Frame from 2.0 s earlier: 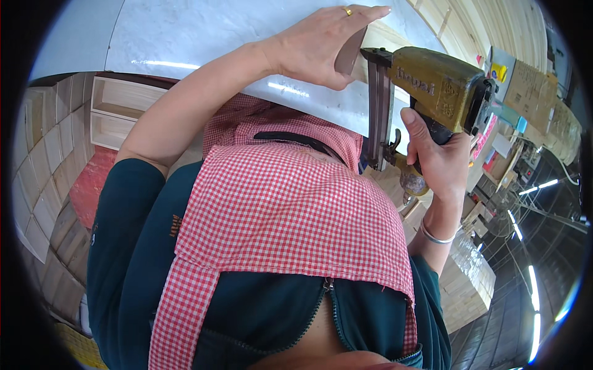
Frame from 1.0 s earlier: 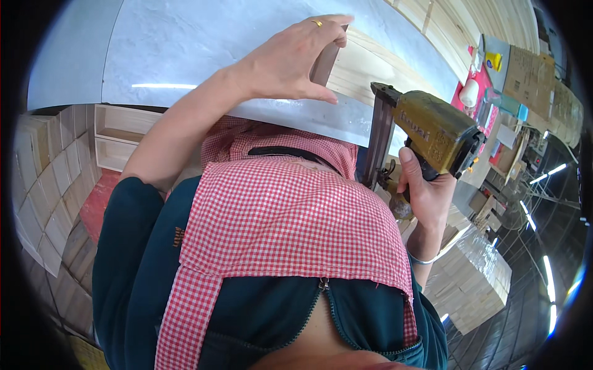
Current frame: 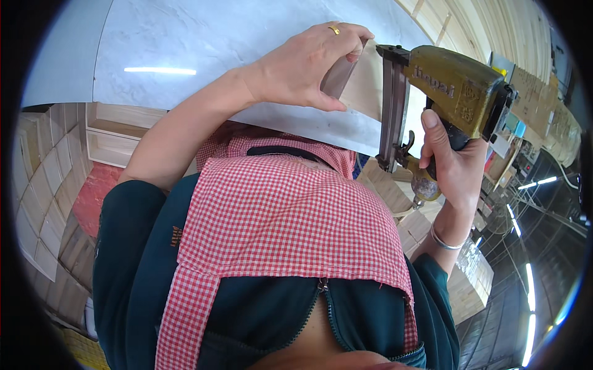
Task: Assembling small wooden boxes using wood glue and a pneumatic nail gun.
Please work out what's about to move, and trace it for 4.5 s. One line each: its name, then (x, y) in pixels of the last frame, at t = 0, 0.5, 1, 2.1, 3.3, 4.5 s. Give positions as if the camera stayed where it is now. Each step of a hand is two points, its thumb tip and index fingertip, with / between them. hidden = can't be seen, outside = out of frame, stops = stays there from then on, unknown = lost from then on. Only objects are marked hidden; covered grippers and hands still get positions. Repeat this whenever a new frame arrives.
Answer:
pneumatic nail gun: (445, 102) (449, 99) (441, 112) (468, 150) (474, 143) hidden
assembled wooden box: (366, 81) (368, 82) (364, 79) (373, 85) (378, 97) (393, 73)
left hand: (337, 100)/(350, 60) (340, 103)/(349, 64) (336, 101)/(355, 55) (384, 106)/(414, 83) (375, 110)/(406, 86) (294, 112)/(336, 52)
right hand: (425, 113)/(430, 109) (430, 111)/(434, 112) (421, 130)/(429, 126) (452, 150)/(452, 151) (457, 141)/(456, 143) (505, 227)/(532, 193)

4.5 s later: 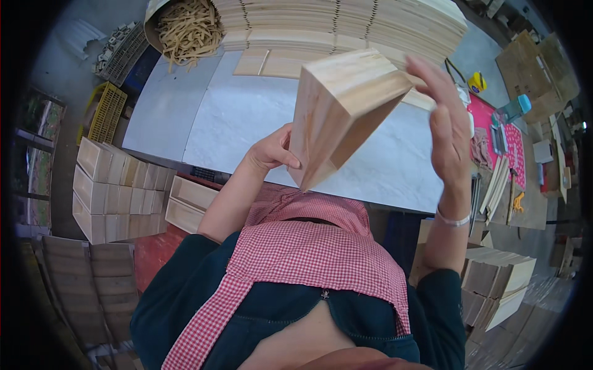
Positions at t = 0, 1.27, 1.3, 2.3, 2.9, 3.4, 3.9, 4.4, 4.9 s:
assembled wooden box: (345, 116) (278, 113) (275, 118) (181, 257) (189, 237) (171, 232) stops
foldable wooden frame strip: (283, 64) (283, 64) (283, 64) (283, 64) (283, 64) (283, 64) (326, 60) (336, 66) (268, 154)
left hand: (297, 163)/(319, 125) (237, 114)/(260, 96) (229, 118)/(252, 98) (195, 259)/(192, 253) (205, 246)/(203, 241) (172, 244)/(178, 244) (249, 86)/(257, 66) (242, 111)/(244, 111) (273, 112)/(271, 110)
right hand: (430, 100)/(409, 60) (319, 137)/(313, 125) (317, 138)/(310, 126) (263, 203)/(260, 196) (269, 201)/(268, 195) (404, 110)/(405, 97) (423, 120)/(420, 106) (408, 127)/(403, 111) (326, 146)/(333, 138)

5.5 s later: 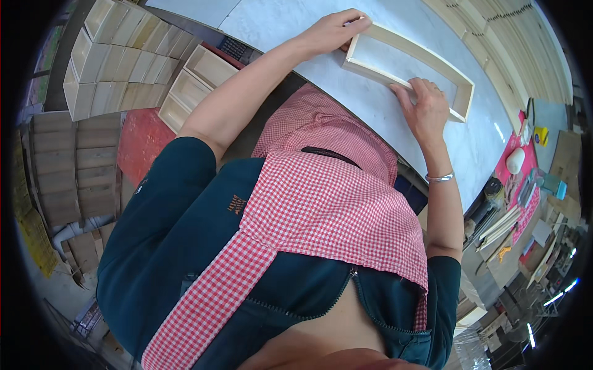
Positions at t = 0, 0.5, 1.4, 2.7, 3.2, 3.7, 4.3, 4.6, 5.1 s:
pneumatic nail gun: (487, 200) (487, 200) (487, 200) (495, 198) (576, 160) hidden hidden hidden hidden
foldable wooden frame strip: (408, 72) (408, 68) (416, 71) (425, 36) (474, 30) (484, 40) (483, 42) stops
left hand: (367, 43)/(366, 24) (350, 70)/(372, 27) (346, 69)/(368, 31) (393, 29)/outside (494, 34)/(484, 4) (500, 46)/(490, 7) (499, 43)/(493, 9) (501, 45)/(495, 13) (503, 49)/(498, 20)
right hand: (396, 85)/(410, 89) (368, 82)/(364, 63) (364, 81)/(356, 64) (487, 206)/(495, 211) (564, 171)/(574, 156) unknown

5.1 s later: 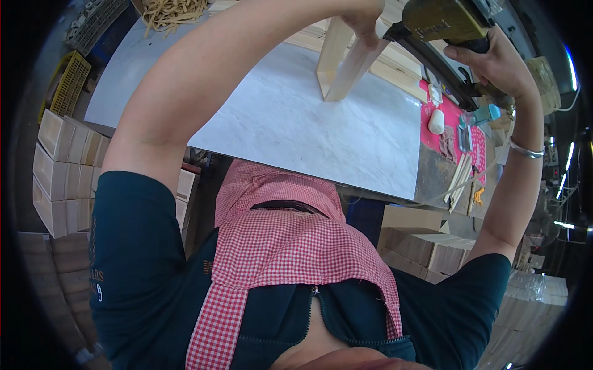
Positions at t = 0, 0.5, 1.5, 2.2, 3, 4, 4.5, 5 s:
pneumatic nail gun: (445, 35) (448, 34) (437, 33) (476, 65) (426, 158) stops
foldable wooden frame strip: (348, 55) (349, 58) (349, 61) (342, 54) (306, 110) (305, 115) (297, 124) (295, 115)
white glue bottle with red nozzle: (436, 121) (436, 121) (436, 121) (436, 121) (436, 121) (446, 114) (448, 114) (331, 113)
left hand: (366, 46)/(355, 24) (366, 60)/(384, 16) (368, 63)/(386, 21) (350, 42)/(358, 1) (256, 112)/(253, 87) (290, 128)/(299, 118) (307, 94)/(300, 74) (312, 145)/(324, 130)
right hand: (443, 46)/(447, 38) (448, 49)/(447, 40) (442, 50)/(441, 40) (472, 80)/(479, 73) (433, 168)/(442, 160) (442, 107)/(451, 120) (453, 115)/(459, 120) (339, 115)/(352, 104)

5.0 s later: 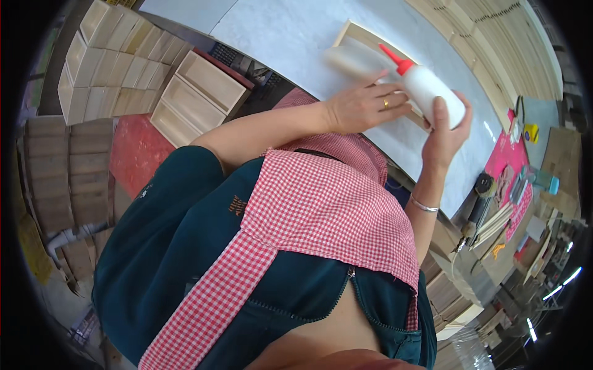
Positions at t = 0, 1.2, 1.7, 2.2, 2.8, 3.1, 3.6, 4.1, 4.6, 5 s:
white glue bottle with red nozzle: (431, 92) (396, 49) (415, 55) (453, 92) (481, 131) (483, 139) (473, 165) (388, 83) (424, 111) (456, 153)
left hand: (390, 113)/(410, 104) (378, 128)/(387, 113) (376, 130)/(387, 115) (372, 129)/(381, 113) (370, 127)/(380, 111) (369, 127)/(380, 112) (370, 126)/(380, 111) (373, 132)/(381, 117) stops
right hand: (435, 98)/(451, 95) (394, 49)/(417, 47) (412, 52)/(435, 55) (453, 88)/(471, 94) (483, 126)/(495, 132) (485, 134)/(496, 141) (478, 162)/(489, 166) (389, 82)/(411, 77) (426, 109)/(443, 107) (460, 150)/(473, 151)

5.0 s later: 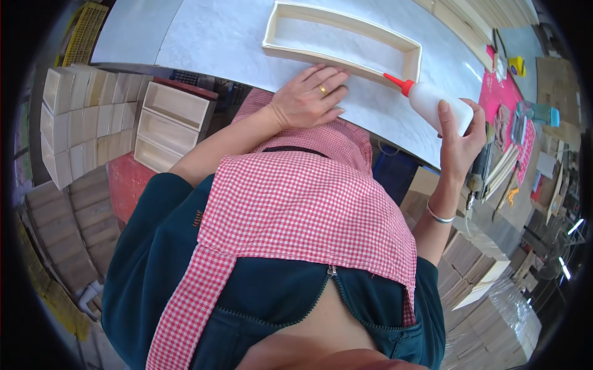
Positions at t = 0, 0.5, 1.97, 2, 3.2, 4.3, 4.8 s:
white glue bottle with red nozzle: (437, 107) (461, 121) (505, 96) stops
flat wooden base panel: hidden hidden (415, 276) (416, 276) (348, 41) (350, 49) (357, 52)
left hand: (339, 108)/(344, 89) (337, 107)/(341, 90) (318, 65)/(354, 34) (318, 66)/(354, 34) (277, 45)/(268, 31) (265, 45)/(260, 37) (261, 47)/(256, 41)
right hand: (441, 102)/(457, 100) (466, 118)/(477, 120) (408, 267)/(399, 278) (408, 265)/(400, 276) (414, 88)/(412, 48) (418, 105)/(420, 102) (417, 109)/(418, 111)

